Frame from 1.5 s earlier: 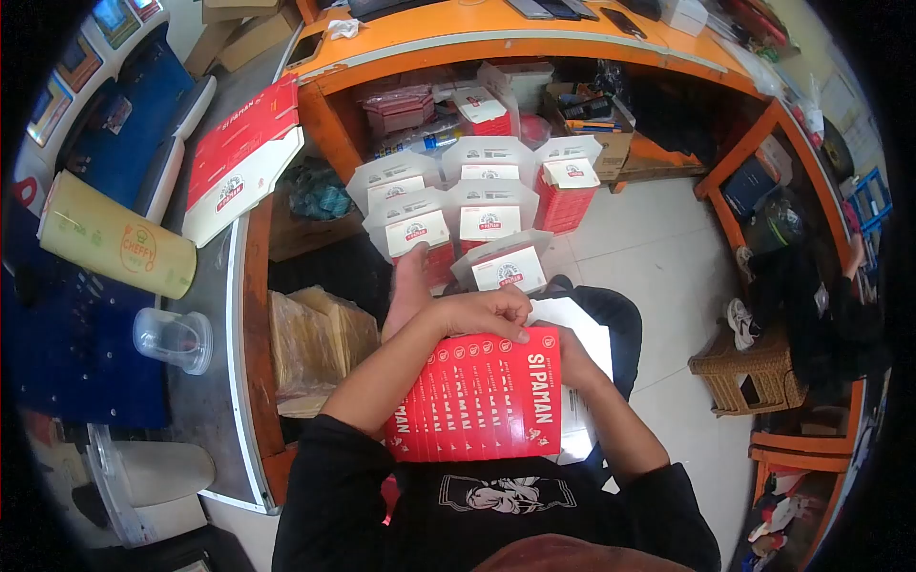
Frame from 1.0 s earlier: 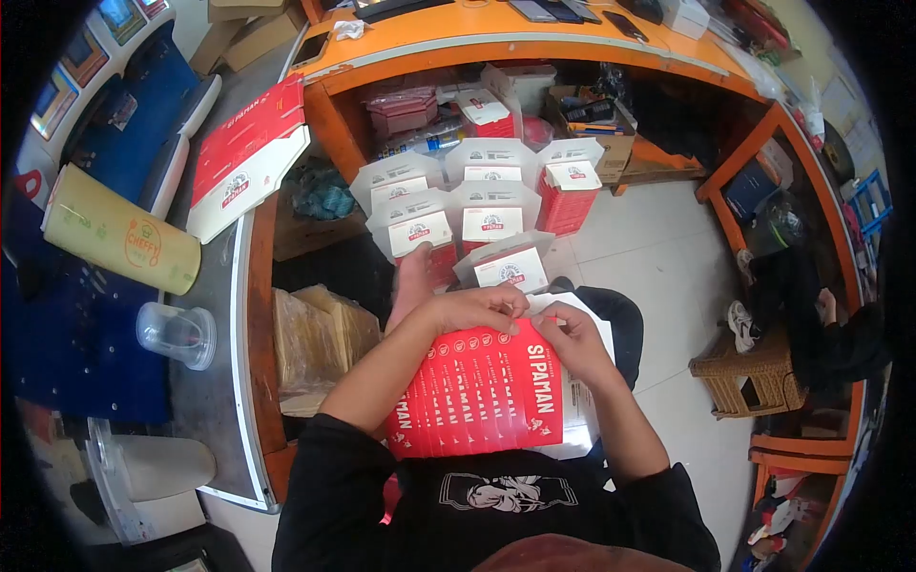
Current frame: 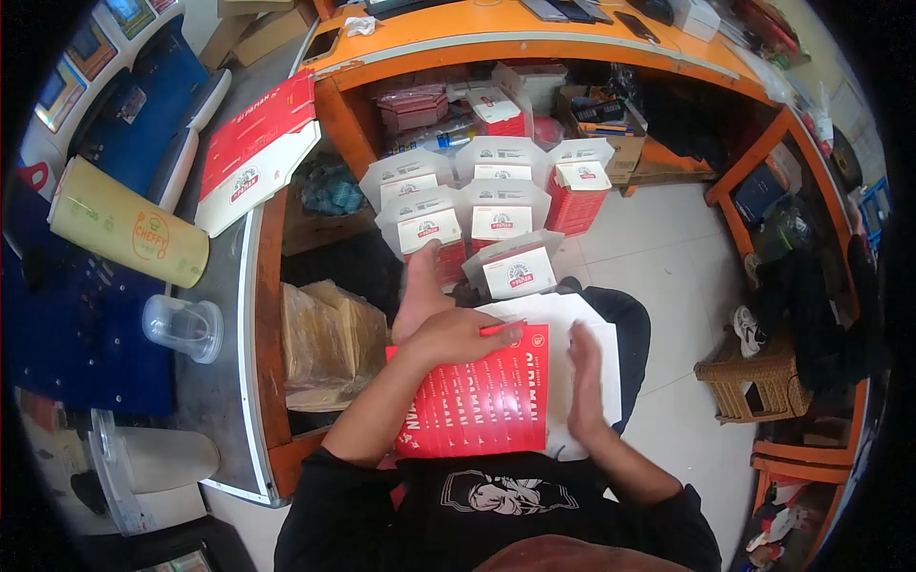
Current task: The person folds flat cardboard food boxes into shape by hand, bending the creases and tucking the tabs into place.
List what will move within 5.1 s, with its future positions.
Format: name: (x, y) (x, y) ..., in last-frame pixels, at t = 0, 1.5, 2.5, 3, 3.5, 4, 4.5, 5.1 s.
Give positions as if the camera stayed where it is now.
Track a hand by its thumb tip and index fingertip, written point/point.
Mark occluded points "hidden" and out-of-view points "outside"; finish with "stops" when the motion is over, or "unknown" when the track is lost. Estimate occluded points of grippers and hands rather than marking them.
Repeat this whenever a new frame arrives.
stack of nested red and white food boxes: (479, 390) (542, 349) (537, 371) (520, 381) (515, 382) (512, 390) (518, 390) (526, 423)
red and white cardboard food box: (259, 154) (259, 154) (259, 154) (259, 154) (259, 154) (259, 154) (256, 138) (224, 60)
left hand: (518, 333)/(502, 334) (453, 327)/(432, 272) (445, 362)/(453, 340) (434, 371)/(445, 345) (434, 389)/(447, 374) (332, 195)/(316, 192) (304, 165)/(286, 149) (203, 96)/(205, 84)
right hand: (575, 376)/(567, 330) (596, 307)/(603, 292) (586, 342)/(604, 289) (569, 364)/(562, 334) (590, 339)/(568, 337) (625, 302)/(598, 283) (619, 292)/(593, 297) (648, 284)/(614, 288)

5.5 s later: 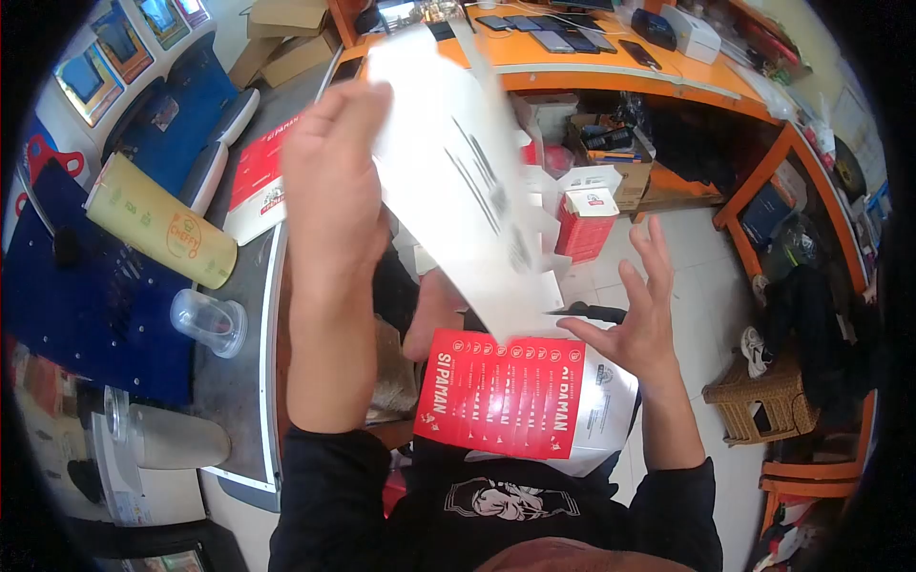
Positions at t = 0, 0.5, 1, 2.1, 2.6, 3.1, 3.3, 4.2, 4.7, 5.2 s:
red and white cardboard food box: (455, 179) (612, 228) (720, 240) (630, 245) (623, 253) (631, 256) (605, 269) (570, 277) (586, 319) (558, 253)
left hand: (377, 90)/(397, 84) (496, 214)/(498, 156) (669, 303)/(667, 290) (553, 299)/(577, 257) (546, 346)/(543, 295) (544, 371)/(560, 365) (542, 376)/(560, 372) (575, 363)/(593, 337) (594, 331)/(618, 308) (544, 212)/(557, 197)
right hand: (581, 305)/(610, 261) (670, 328)/(688, 312) (726, 291)/(750, 250) (672, 272)/(721, 236) (619, 315)/(641, 278) (597, 375)/(608, 336) (593, 372)/(586, 345) (610, 362)/(608, 346) (596, 360)/(628, 301) (574, 371)/(577, 351)

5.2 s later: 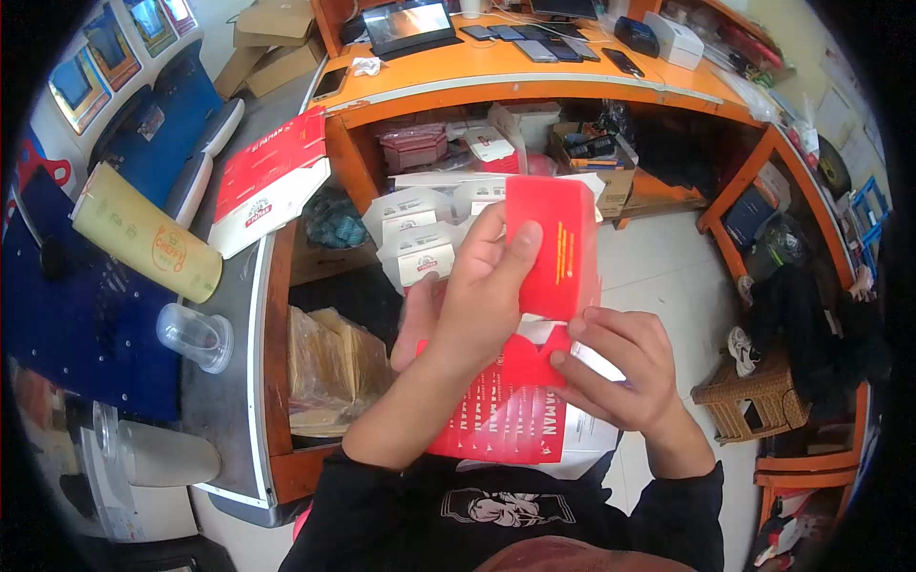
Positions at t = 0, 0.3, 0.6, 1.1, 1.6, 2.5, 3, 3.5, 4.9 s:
red and white cardboard food box: (544, 265) (551, 250) (525, 246) (531, 260) (572, 309) (553, 321) (588, 296) (555, 320) (500, 312)
left hand: (530, 224)/(543, 208) (543, 230)/(548, 203) (561, 244)/(568, 232) (568, 286)/(577, 252) (588, 366)/(606, 316) (574, 324)/(598, 295) (590, 455)/(604, 356) (547, 397)/(561, 379) (530, 382)/(527, 378)
right hand: (563, 380)/(565, 361) (581, 344)/(589, 336) (580, 340)/(596, 347) (575, 351)/(587, 358) (570, 397)/(654, 277) (569, 423)/(620, 289) (649, 290)/(621, 284) (626, 331)/(643, 272) (579, 369)/(585, 355)

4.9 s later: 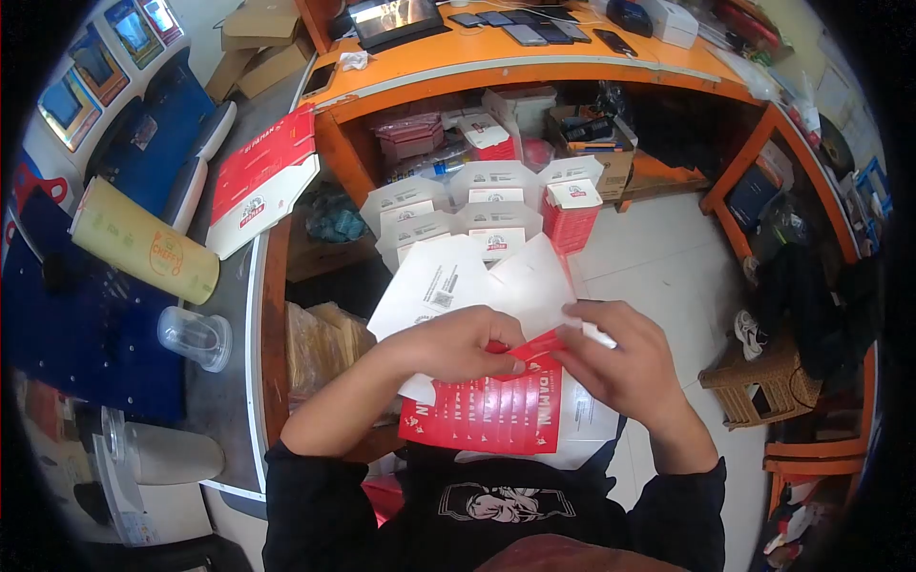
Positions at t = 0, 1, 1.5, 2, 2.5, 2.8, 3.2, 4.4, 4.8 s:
red and white cardboard food box: (487, 300) (501, 291) (511, 277) (520, 259) (497, 260) (519, 368) (515, 390) (477, 327) (478, 356)
left hand: (520, 372)/(518, 367) (503, 327)/(513, 311) (510, 252)/(527, 240) (493, 231)/(507, 208) (527, 304)/(525, 264) (524, 380)/(545, 346) (505, 428)/(539, 392) (434, 266)/(434, 240) (478, 301)/(482, 268)
right hand: (569, 358)/(574, 343) (539, 334)/(541, 303) (528, 341)/(544, 311) (545, 347)/(546, 337) (531, 334)/(545, 315) (552, 393)/(548, 277) (561, 408)/(555, 304) (588, 397)/(561, 277) (589, 387)/(539, 313)

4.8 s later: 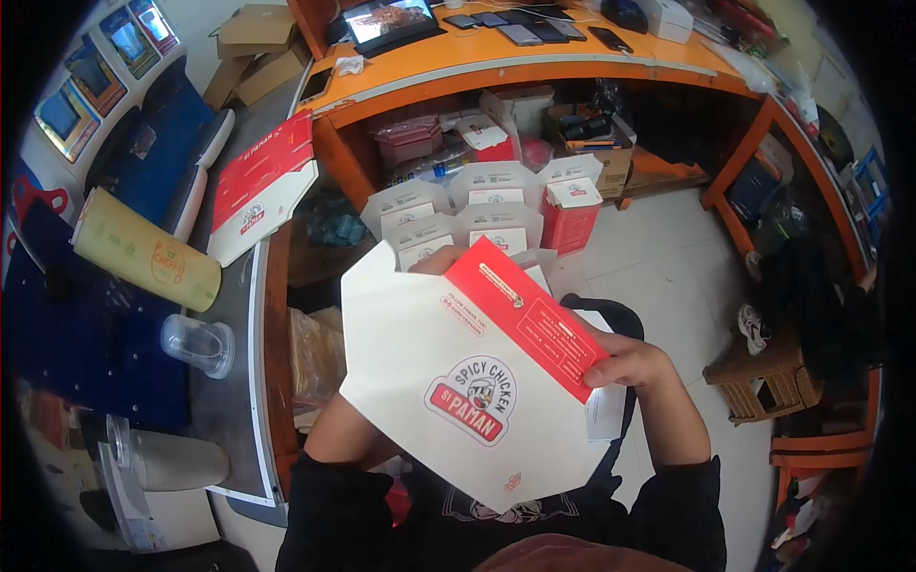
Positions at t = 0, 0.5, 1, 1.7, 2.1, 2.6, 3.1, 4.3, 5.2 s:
stack of nested red and white food boxes: (604, 412) (604, 412) (604, 412) (604, 412) (604, 412) (604, 412) (604, 412) (515, 389) (496, 391)
red and white cardboard food box: (479, 357) (517, 284) (528, 276) (521, 264) (521, 273) (515, 260) (572, 276) (593, 397) (611, 416)
left hand: (479, 303)/(482, 270) (447, 240)/(454, 232) (451, 277)/(457, 237) (484, 352)/(442, 240) (488, 334)/(417, 236) (465, 315)/(414, 226) (505, 260)/(495, 190) (568, 332)/(565, 343) (569, 329)/(568, 343)
right hand: (591, 386)/(540, 313) (585, 319)/(596, 244) (597, 307)/(591, 264) (640, 316)/(589, 256) (576, 359)/(579, 259) (591, 347)/(583, 275) (579, 405)/(584, 360) (611, 434)/(593, 396) (606, 475)/(592, 463)

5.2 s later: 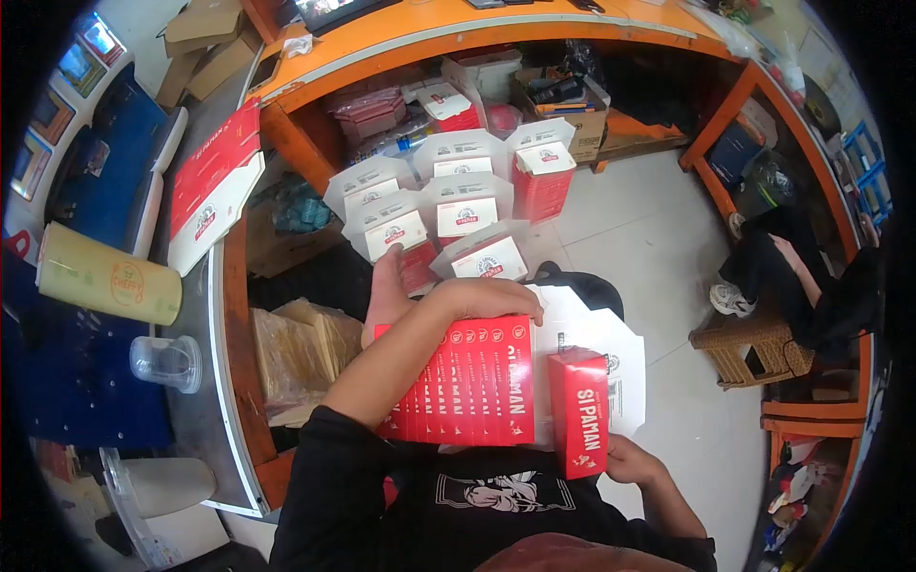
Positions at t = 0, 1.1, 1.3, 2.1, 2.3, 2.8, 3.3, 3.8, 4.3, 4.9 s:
red and white cardboard food box: (588, 398) (575, 351) (570, 368) (573, 370) (574, 323) (568, 383) (552, 369) stops
left hand: (536, 311)/(537, 325) (539, 319)/(537, 322) (539, 317)/(536, 319) (538, 331)/(535, 329) (539, 331)/(538, 327) (524, 309)/(505, 305) (530, 329)/(514, 319) (523, 324)/(517, 315) (511, 329)/(521, 312) (493, 327)/(506, 309)
right hand: (586, 459)/(570, 447) (546, 417)/(537, 407) (543, 437)/(530, 427) (557, 375)/(575, 315) (532, 340)/(551, 289) (560, 427)/(548, 394) (515, 337)/(520, 308) (526, 312)/(515, 305) (524, 326)/(526, 299) (525, 327)/(529, 305)

